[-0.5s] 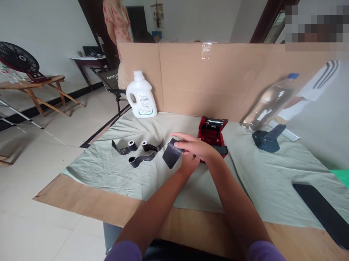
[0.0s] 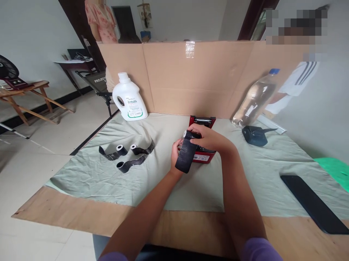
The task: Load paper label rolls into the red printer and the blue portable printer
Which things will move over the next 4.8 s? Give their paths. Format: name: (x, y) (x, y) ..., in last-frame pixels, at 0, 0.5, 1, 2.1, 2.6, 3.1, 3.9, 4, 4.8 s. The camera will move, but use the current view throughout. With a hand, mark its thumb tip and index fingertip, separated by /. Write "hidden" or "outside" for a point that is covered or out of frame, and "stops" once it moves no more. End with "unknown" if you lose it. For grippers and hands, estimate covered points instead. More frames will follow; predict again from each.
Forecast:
red label printer: (202, 141) (202, 141) (202, 141) (202, 144) (203, 144) (203, 143) (202, 145) (202, 144) (179, 128)
wide black label roll: (189, 144) (198, 140) (198, 143) hidden hidden hidden hidden hidden hidden
left hand: (187, 146)/(184, 138) (196, 154)/(200, 149) (195, 153)/(202, 150) (192, 153)/(198, 150) (200, 146)/(193, 129) (196, 153)/(208, 151) (192, 151)/(191, 139) (192, 151)/(191, 140) (172, 133)/(169, 119)
right hand: (192, 141)/(186, 135) (203, 140)/(197, 133) (202, 134)/(203, 138) (212, 139)/(212, 129) (214, 136)/(211, 130) (214, 135)/(210, 129) (212, 141)/(210, 130) (212, 141)/(210, 130) (181, 140)/(187, 118)

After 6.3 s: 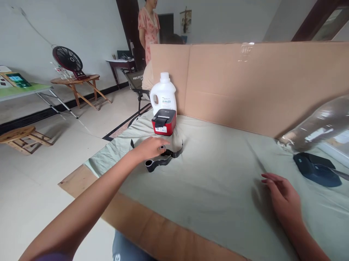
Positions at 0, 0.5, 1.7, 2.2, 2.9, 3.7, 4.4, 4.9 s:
blue portable printer: (317, 170) (317, 170) (317, 170) (317, 170) (317, 170) (317, 170) (317, 170) (308, 165)
wide black label roll: (149, 148) (149, 148) (149, 148) (149, 148) (149, 149) (101, 170) stops
black label roll with white core: (163, 149) (117, 169) (129, 187) (117, 182) stops
black label roll with hollow core: (150, 165) (150, 165) (150, 165) (147, 168) (136, 191) stops
left hand: (166, 151)/(171, 148) (119, 170)/(119, 161) (130, 175)/(136, 167) (149, 169)/(149, 166) (146, 157)/(150, 147) (106, 170)/(105, 165) (233, 205)/(234, 194) (266, 236)/(264, 211)
right hand: (264, 179)/(264, 176) (267, 182)/(266, 177) (266, 181)/(265, 175) (266, 182)/(265, 175) (265, 182)/(265, 176) (265, 182)/(264, 176) (284, 183)/(284, 179) (301, 167)/(334, 175)

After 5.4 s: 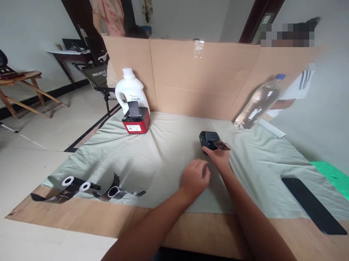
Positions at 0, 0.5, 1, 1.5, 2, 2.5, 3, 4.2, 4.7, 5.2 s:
blue portable printer: (210, 141) (197, 150) (197, 152) (198, 153) (198, 154) (198, 150) (199, 150) (197, 149) (197, 150) (200, 154)
black label roll with white core: (87, 187) (87, 187) (87, 187) (87, 187) (87, 187) (87, 187) (87, 187) (87, 187) (85, 180) (191, 145)
small white label roll with black strip: hidden hidden hidden hidden hidden (198, 149) (198, 146) (129, 158) stops
left hand: (206, 168)/(209, 163) (183, 154)/(188, 146) (183, 156)/(190, 147) (182, 157)/(191, 148) (190, 151)/(191, 147) (191, 152)/(191, 146) (191, 152)/(190, 146) (192, 152)/(190, 146) (192, 152)/(190, 146) (190, 154)/(190, 149)
right hand: (205, 146)/(212, 146) (189, 155)/(206, 154) (190, 163)/(206, 147) (191, 164)/(205, 147) (195, 164)/(204, 147) (208, 139)/(204, 135) (200, 150)/(197, 147) (126, 162)/(129, 154) (86, 184)/(84, 181) (196, 143)/(197, 140)

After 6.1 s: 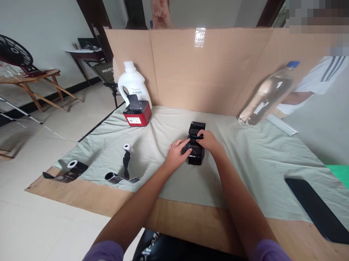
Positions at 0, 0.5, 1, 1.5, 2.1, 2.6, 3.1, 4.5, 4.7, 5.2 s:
blue portable printer: (196, 145) (195, 144) (195, 147) (194, 150) (194, 149) (194, 149) (193, 151) (255, 138) (257, 133) (259, 136)
black label roll with white core: (196, 144) (195, 147) (196, 153) hidden hidden hidden hidden hidden hidden hidden
left hand: (190, 149)/(190, 139) (192, 153)/(181, 142) (192, 161)/(194, 154) (193, 164)/(195, 164) (191, 162)/(195, 162) (191, 161)/(194, 161) (189, 158)/(190, 158) (252, 130)/(248, 132) (206, 121)/(206, 122) (125, 110)/(126, 111)
right hand: (199, 140)/(197, 136) (199, 131)/(204, 122) (202, 136)/(201, 132) (200, 142)/(198, 136) (198, 143)/(198, 135) (199, 141)/(201, 134) (184, 148)/(199, 132) (277, 131)/(272, 133) (258, 130)/(265, 124) unknown

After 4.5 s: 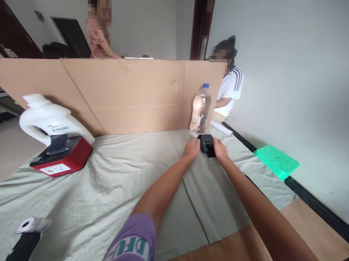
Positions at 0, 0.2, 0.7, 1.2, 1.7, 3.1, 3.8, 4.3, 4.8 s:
red label printer: (63, 156) (63, 156) (66, 154) (80, 155) (143, 173) (146, 172) (147, 173) (145, 170) (145, 171)
left hand: (199, 140)/(198, 142) (151, 145)/(153, 145) (34, 158)/(38, 159) (45, 162)/(56, 156) (122, 191)/(125, 172) (124, 195)/(129, 182) (128, 190)/(127, 184) (126, 194)/(128, 182) (123, 194)/(124, 177)
right hand: (215, 137)/(215, 139) (198, 143)/(204, 135) unknown

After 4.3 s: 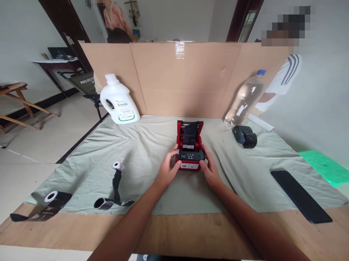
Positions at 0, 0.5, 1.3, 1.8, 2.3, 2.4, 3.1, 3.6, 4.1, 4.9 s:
red label printer: (190, 147) (190, 148) (188, 148) (186, 149) (184, 145) (184, 144) (182, 148) (182, 148) (183, 151) (191, 146)
wide black label roll: (190, 142) (190, 141) (190, 144) (188, 145) (95, 166) (65, 179) (85, 192) stops
wide black label roll: (54, 199) (54, 199) (54, 199) (54, 199) (54, 199) (54, 199) (54, 199) (46, 195) (185, 141) (189, 147)
left hand: (180, 161)/(179, 153) (179, 160)/(177, 148) (179, 160)/(176, 145) (180, 161)/(176, 145) unknown
right hand: (201, 159)/(203, 144) (197, 137)/(194, 141) (188, 147)/(186, 148) (187, 145)/(190, 145) (91, 171)/(84, 167) (58, 188)/(49, 184) (79, 198)/(74, 192) (42, 198)/(36, 198) (178, 136)/(171, 138) (187, 146)/(182, 143)

